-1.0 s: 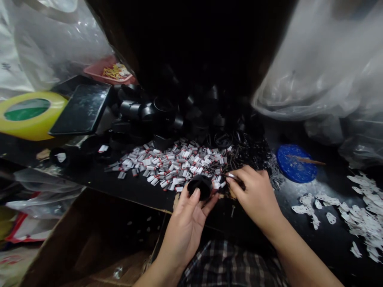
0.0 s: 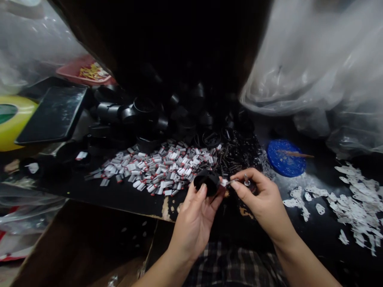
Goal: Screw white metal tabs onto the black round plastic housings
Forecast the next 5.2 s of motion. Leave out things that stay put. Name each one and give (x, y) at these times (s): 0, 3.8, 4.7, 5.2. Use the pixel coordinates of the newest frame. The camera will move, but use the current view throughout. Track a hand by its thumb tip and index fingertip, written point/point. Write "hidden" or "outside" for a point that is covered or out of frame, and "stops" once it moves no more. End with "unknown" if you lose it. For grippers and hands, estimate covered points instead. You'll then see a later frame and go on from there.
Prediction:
black round plastic housing: (207, 183) (227, 195) (242, 200) (229, 221)
small screwdriver: (250, 186) (311, 176) (279, 208) (264, 217)
small white and red clip: (224, 182) (284, 167) (255, 200) hidden
small dark spring: (232, 182) hidden (262, 200) hidden
left hand: (204, 182)/(209, 175) (225, 194)/(223, 182) (240, 202)/(243, 196) (227, 219)/(232, 212)
right hand: (234, 181)/(234, 181) (290, 167)/(290, 171) (261, 202)/(260, 200) (243, 218)/(243, 227)

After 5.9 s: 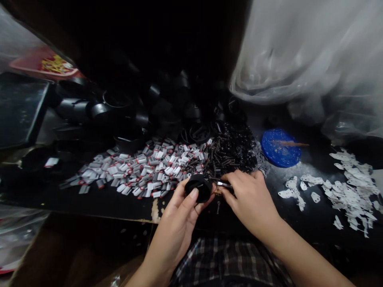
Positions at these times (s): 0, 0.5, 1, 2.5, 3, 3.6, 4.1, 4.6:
black round plastic housing: (198, 188) (208, 188) (210, 189) (219, 210) (208, 202) (215, 216) (219, 201) (224, 194)
small screwdriver: (224, 185) (246, 193) (243, 193) (244, 222) (239, 208) (252, 219) (256, 201) (263, 208)
left hand: (197, 187)/(200, 179) (208, 187)/(210, 182) (208, 188)/(209, 179) (214, 198)/(222, 192) (206, 196)/(210, 191) (207, 210)/(212, 201) (219, 201)/(221, 190) (220, 199)/(224, 187)
right hand: (222, 187)/(223, 185) (228, 193)/(226, 192) (232, 191)/(229, 189) (236, 209)/(230, 213) (236, 218)/(223, 203) (249, 221)/(244, 225) (251, 200)/(251, 205) (246, 203)/(246, 209)

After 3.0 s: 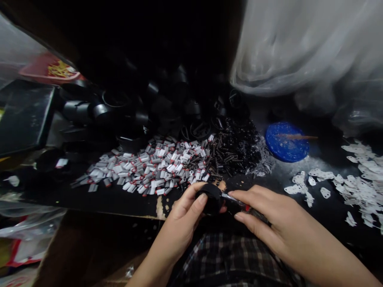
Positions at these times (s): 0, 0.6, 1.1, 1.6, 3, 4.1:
black round plastic housing: (209, 199) (217, 213) (222, 197) (226, 190) (238, 191) (224, 183)
small screwdriver: (242, 205) (256, 216) (260, 197) (267, 204) (312, 181) (248, 207)
white metal tab: hidden hidden hidden hidden (289, 178) (235, 196)
left hand: (208, 193)/(212, 187) (209, 207)/(214, 198) (222, 197)/(223, 186) (223, 195)/(226, 183) (232, 195)/(232, 184) (218, 189)/(223, 180)
right hand: (239, 214)/(225, 200) (253, 218)/(247, 222) (255, 196)/(255, 201) (249, 199)/(249, 205) (295, 176)/(295, 176) (244, 201)/(236, 202)

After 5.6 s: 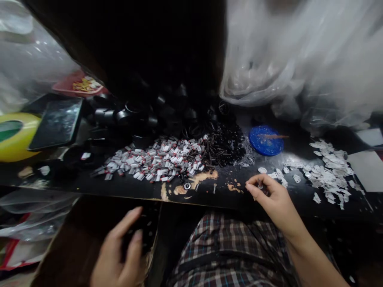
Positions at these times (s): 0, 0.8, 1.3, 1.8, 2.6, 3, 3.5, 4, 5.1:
black round plastic housing: hidden hidden (147, 121) (157, 139) (180, 166) (183, 166) (188, 170) (186, 166) (188, 153)
small screwdriver: (263, 188) (239, 185) hidden hidden (205, 168) (217, 165) (216, 170) (213, 158) (216, 166)
small white and red clip: hidden hidden hidden hidden hidden (204, 165) (203, 170) (200, 165) (201, 151)
right hand: (249, 184)/(249, 187) (229, 185)/(224, 183) unknown

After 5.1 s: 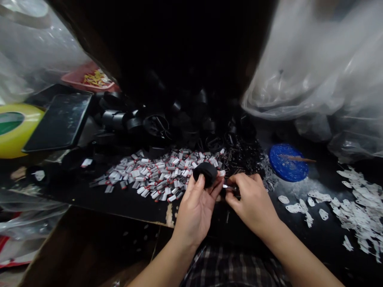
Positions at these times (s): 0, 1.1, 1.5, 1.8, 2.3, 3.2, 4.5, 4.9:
black round plastic housing: (205, 174) (222, 188) (228, 193) (226, 194) (231, 193) (246, 204) (222, 196) (224, 199)
small screwdriver: (233, 189) (269, 202) (305, 166) (301, 162) (317, 175) (285, 213) (254, 206) (260, 212)
small white and red clip: (221, 173) (248, 195) (264, 184) (275, 177) (291, 166) (260, 202) hidden hidden
small dark spring: hidden (255, 196) hidden hidden hidden (267, 204) hidden hidden
right hand: (230, 188)/(228, 187) (259, 194)/(260, 194) (300, 165)/(301, 164) (295, 161)/(297, 161) (296, 167)/(296, 171) (265, 205)/(264, 205) (242, 203)/(237, 199) (244, 205)/(244, 202)

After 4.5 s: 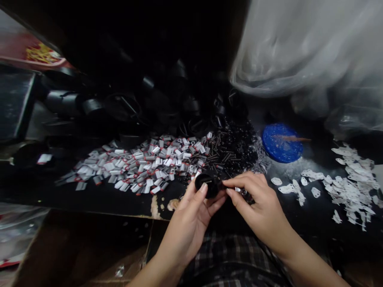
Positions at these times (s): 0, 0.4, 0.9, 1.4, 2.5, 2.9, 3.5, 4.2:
black round plastic housing: (208, 184) (210, 188) (218, 198) (217, 200) (219, 198) (219, 194) (220, 189) (227, 190)
small screwdriver: (243, 192) (249, 198) (254, 206) (248, 206) (256, 175) (253, 180) (247, 195) (247, 203)
left hand: (206, 183)/(210, 177) (207, 187)/(212, 180) (213, 194)/(219, 186) (214, 193)/(222, 188) (215, 196)/(216, 186) (216, 193)/(218, 184) (214, 189)/(215, 178) (226, 199)/(225, 186)
right hand: (230, 190)/(224, 186) (232, 192)/(232, 189) (234, 197)/(235, 197) (231, 203)/(230, 198) (252, 175)/(247, 175) (249, 178)/(244, 178) (237, 190)/(237, 194) (235, 193)/(234, 197)

